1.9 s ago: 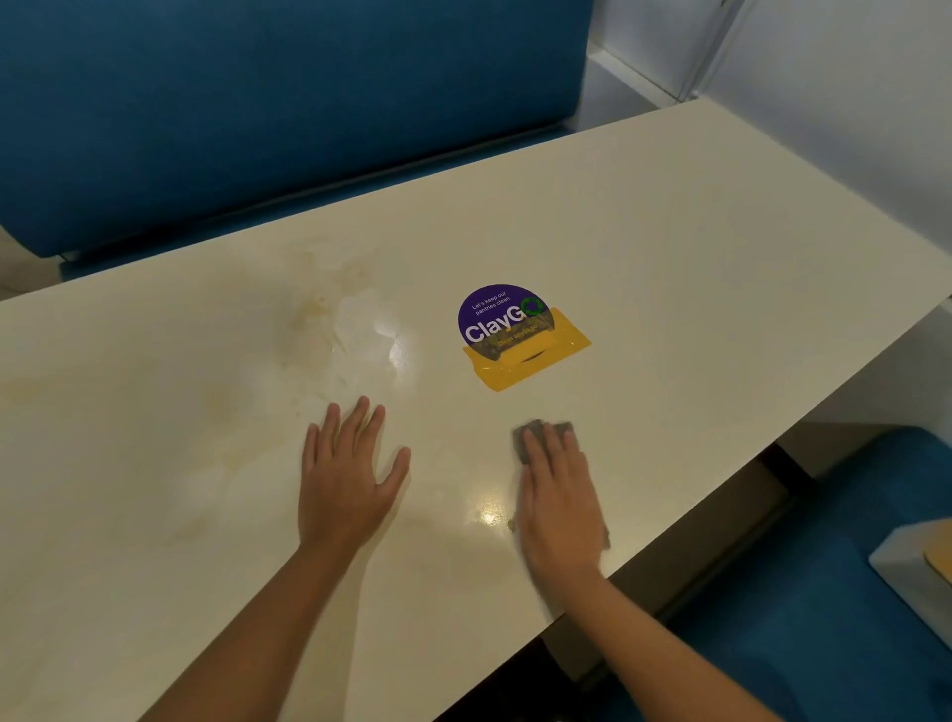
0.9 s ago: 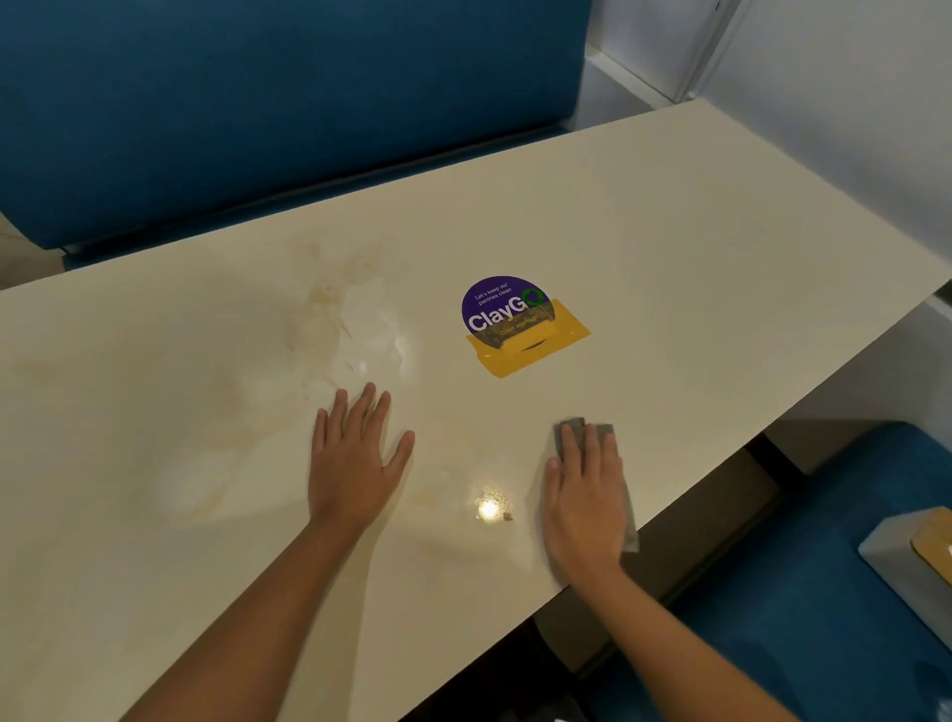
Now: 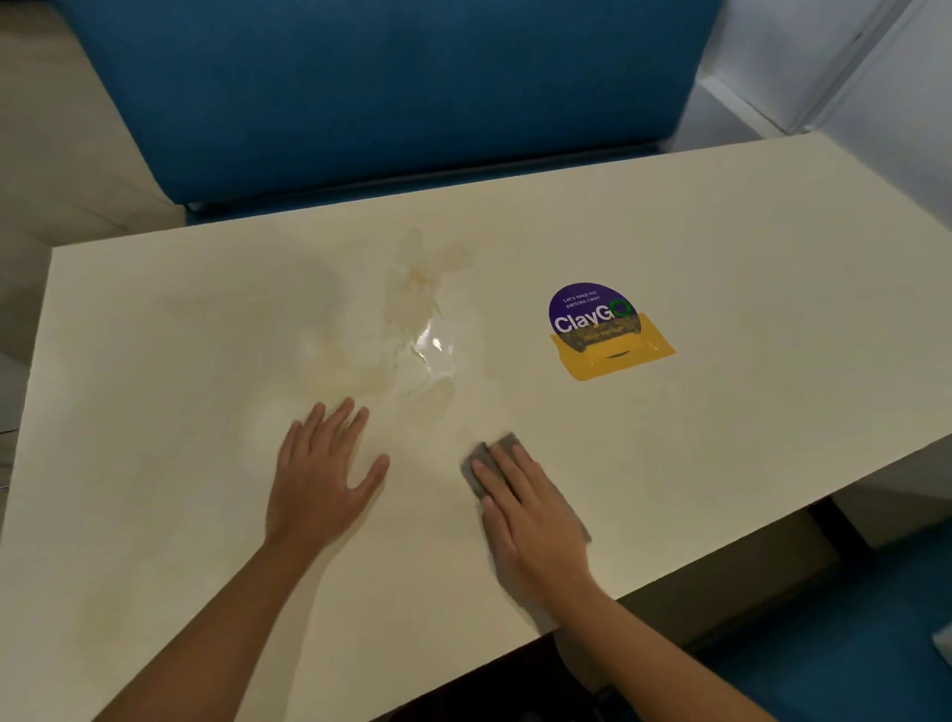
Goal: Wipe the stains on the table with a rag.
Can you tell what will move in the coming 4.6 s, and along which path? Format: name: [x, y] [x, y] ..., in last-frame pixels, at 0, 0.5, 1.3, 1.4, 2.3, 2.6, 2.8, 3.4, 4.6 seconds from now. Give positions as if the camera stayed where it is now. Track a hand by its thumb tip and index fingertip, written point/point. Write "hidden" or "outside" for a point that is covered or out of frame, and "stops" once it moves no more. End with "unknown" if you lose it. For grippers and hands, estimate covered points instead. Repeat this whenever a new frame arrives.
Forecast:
grey folded rag: [518, 493] [553, 497] [541, 538] [583, 532] [562, 417] [488, 414] [522, 401] [491, 377] [461, 334]
left hand: [385, 447]/[358, 419] [384, 447]/[360, 416] [380, 456]/[358, 415] [379, 456]/[357, 416] [382, 446]/[358, 418] [381, 446]/[356, 422] [382, 445]/[357, 422] [372, 420]/[356, 414] [369, 362]/[334, 341]
right hand: [486, 493]/[478, 460] [518, 488]/[520, 461] [519, 540]/[500, 503] [562, 535]/[543, 494] [537, 412]/[531, 378] [453, 456]/[459, 381] [501, 406]/[477, 385] [465, 397]/[441, 372] [428, 352]/[406, 321]

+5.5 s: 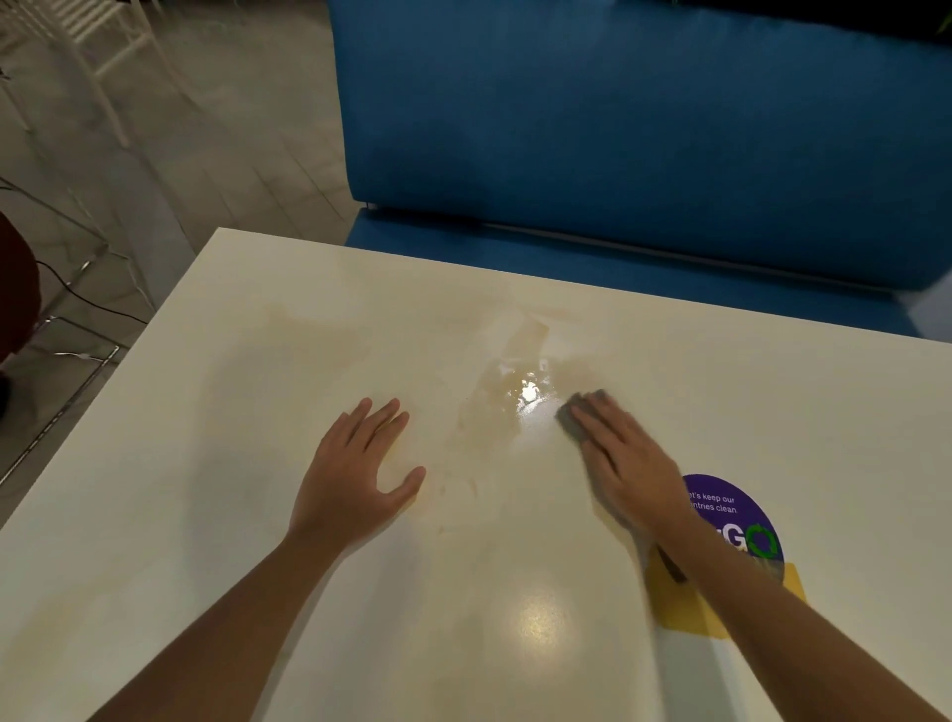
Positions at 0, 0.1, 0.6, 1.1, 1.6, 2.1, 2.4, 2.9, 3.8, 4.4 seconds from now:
grey folded rag: [604, 439] [634, 424] [564, 445] [576, 406] [652, 385] [650, 380] [580, 364] [719, 375] [679, 371] [557, 339]
left hand: [418, 466]/[401, 419] [417, 467]/[401, 420] [417, 466]/[401, 421] [421, 460]/[402, 422] [431, 389]/[404, 352] stops
right hand: [586, 437]/[569, 403] [620, 413]/[617, 375] [545, 444]/[523, 417] [560, 393]/[555, 362] [636, 367]/[645, 337] [637, 367]/[626, 339] [564, 356]/[558, 318] [723, 365]/[724, 324] [671, 358]/[675, 329] [548, 324]/[536, 298]

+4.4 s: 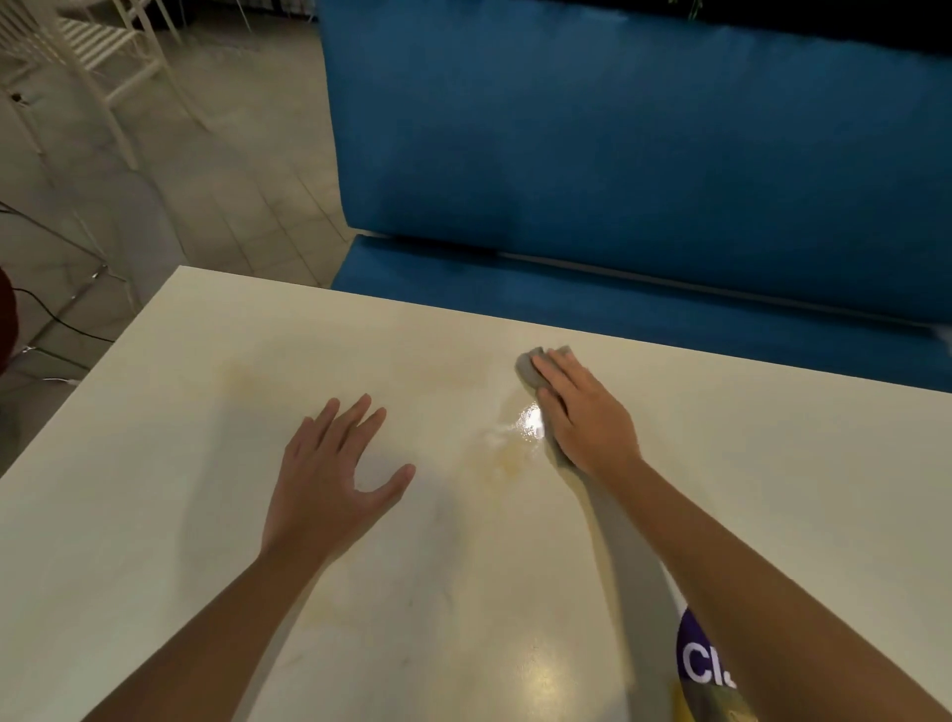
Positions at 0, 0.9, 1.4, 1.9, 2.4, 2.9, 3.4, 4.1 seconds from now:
grey folded rag: [558, 402] [542, 409] [580, 395] [595, 410] [535, 377] [586, 436] [529, 518] [529, 577]
left hand: [407, 465]/[379, 410] [406, 463]/[379, 413] [407, 463]/[380, 413] [407, 464]/[380, 411] [406, 463]/[379, 412] [406, 463]/[379, 412] [407, 462]/[379, 414] [339, 596]/[335, 526]
right hand: [547, 384]/[534, 352] [547, 377]/[528, 348] [565, 378]/[572, 365] [599, 392]/[584, 354] [525, 351]/[524, 329] [580, 414]/[568, 380] [513, 499]/[494, 470] [514, 560]/[506, 512]

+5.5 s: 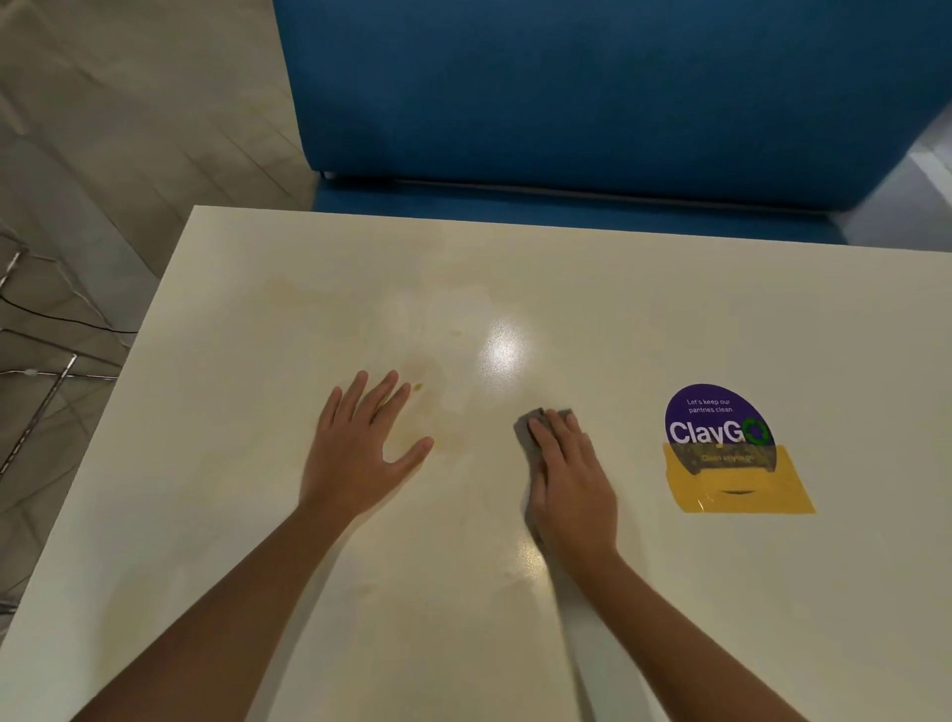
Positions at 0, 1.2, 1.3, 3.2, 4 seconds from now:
grey folded rag: [553, 463] [547, 543] [562, 561] [451, 657] [446, 571]
left hand: [429, 433]/[401, 388] [389, 508]/[364, 456] [390, 509]/[364, 452] [338, 560]/[333, 493] [325, 524]/[322, 482]
right hand: [542, 458]/[532, 421] [543, 547]/[526, 492] [560, 557]/[556, 506] [431, 641]/[452, 580] [431, 570]/[419, 524]

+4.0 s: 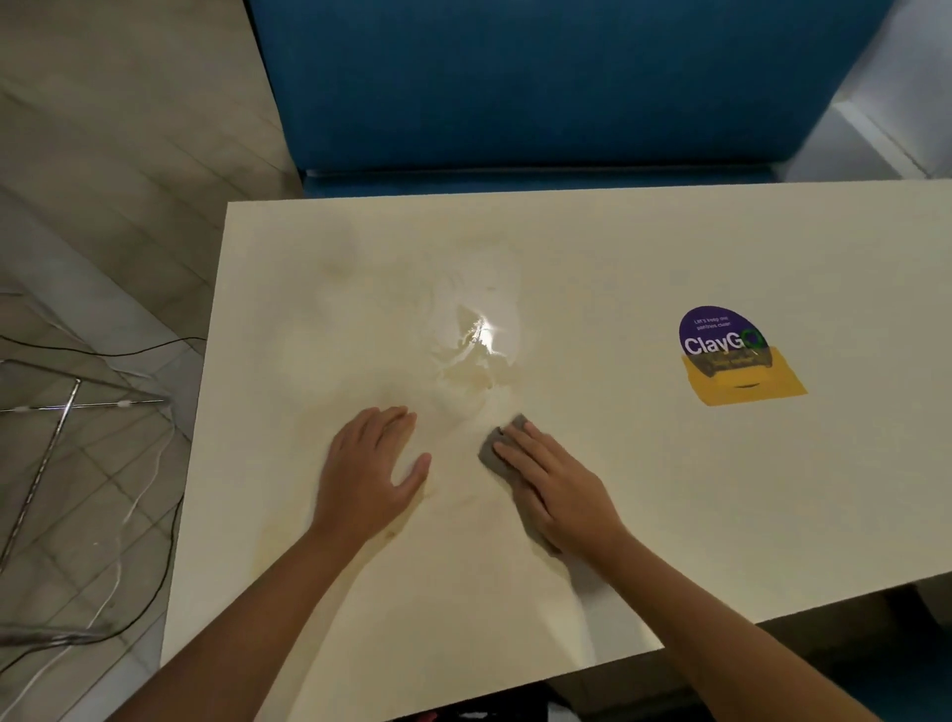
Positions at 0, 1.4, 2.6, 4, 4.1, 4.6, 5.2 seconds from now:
grey folded rag: [530, 475] [518, 382] [533, 298] [512, 246] [482, 255] [544, 232] [463, 251]
left hand: [423, 451]/[405, 423] [405, 398]/[375, 374] [384, 336]/[354, 315] [395, 306]/[352, 283] [396, 302]/[351, 284] stops
right hand: [518, 474]/[498, 444] [508, 378]/[483, 367] [523, 290]/[523, 259] [500, 236]/[498, 211] [470, 245]/[464, 220] [543, 219]/[536, 193] [455, 234]/[442, 215]

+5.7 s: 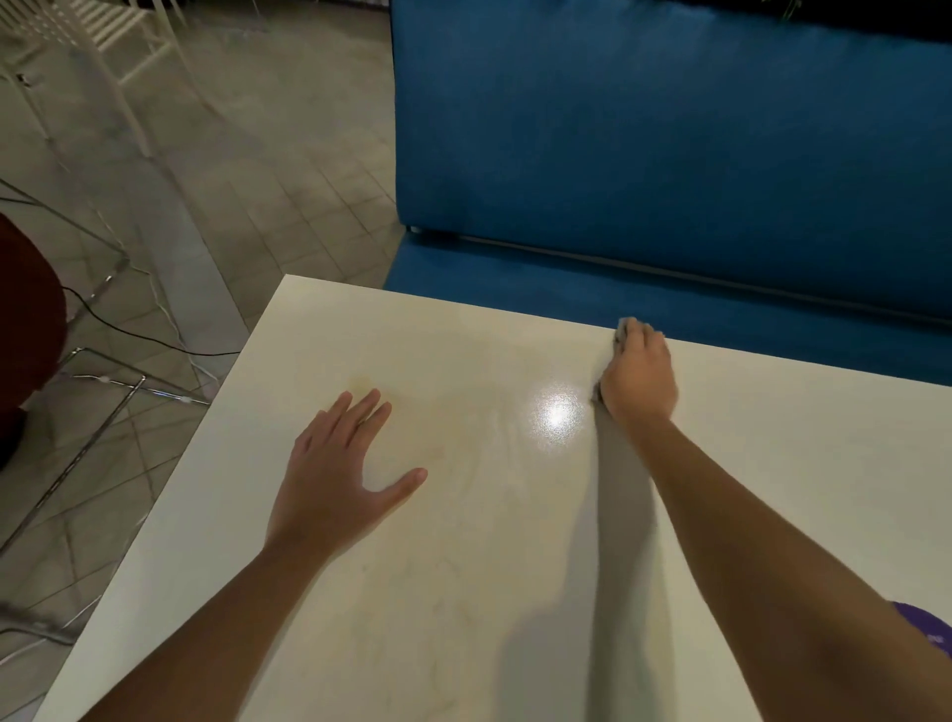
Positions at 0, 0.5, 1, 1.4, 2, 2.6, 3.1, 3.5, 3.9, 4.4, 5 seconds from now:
grey folded rag: [626, 360] [562, 410] [613, 413] [518, 424] [509, 366] [544, 411] [565, 467] [474, 526] [541, 513] [477, 579] [514, 591]
left hand: [423, 464]/[385, 407] [424, 464]/[385, 408] [425, 466]/[385, 407] [421, 468]/[384, 409] [421, 465]/[385, 409] [420, 464]/[385, 404] [399, 476]/[385, 414] [343, 547]/[339, 487] [344, 548]/[341, 481] stops
right hand: [620, 372]/[615, 341] [563, 382]/[545, 346] [598, 399]/[594, 361] [497, 419]/[488, 391] [493, 353]/[489, 322] [523, 391]/[523, 352] [554, 451]/[542, 411] [447, 526]/[435, 482] [525, 502]/[517, 456] [496, 571]/[460, 509] [474, 568]/[495, 517]

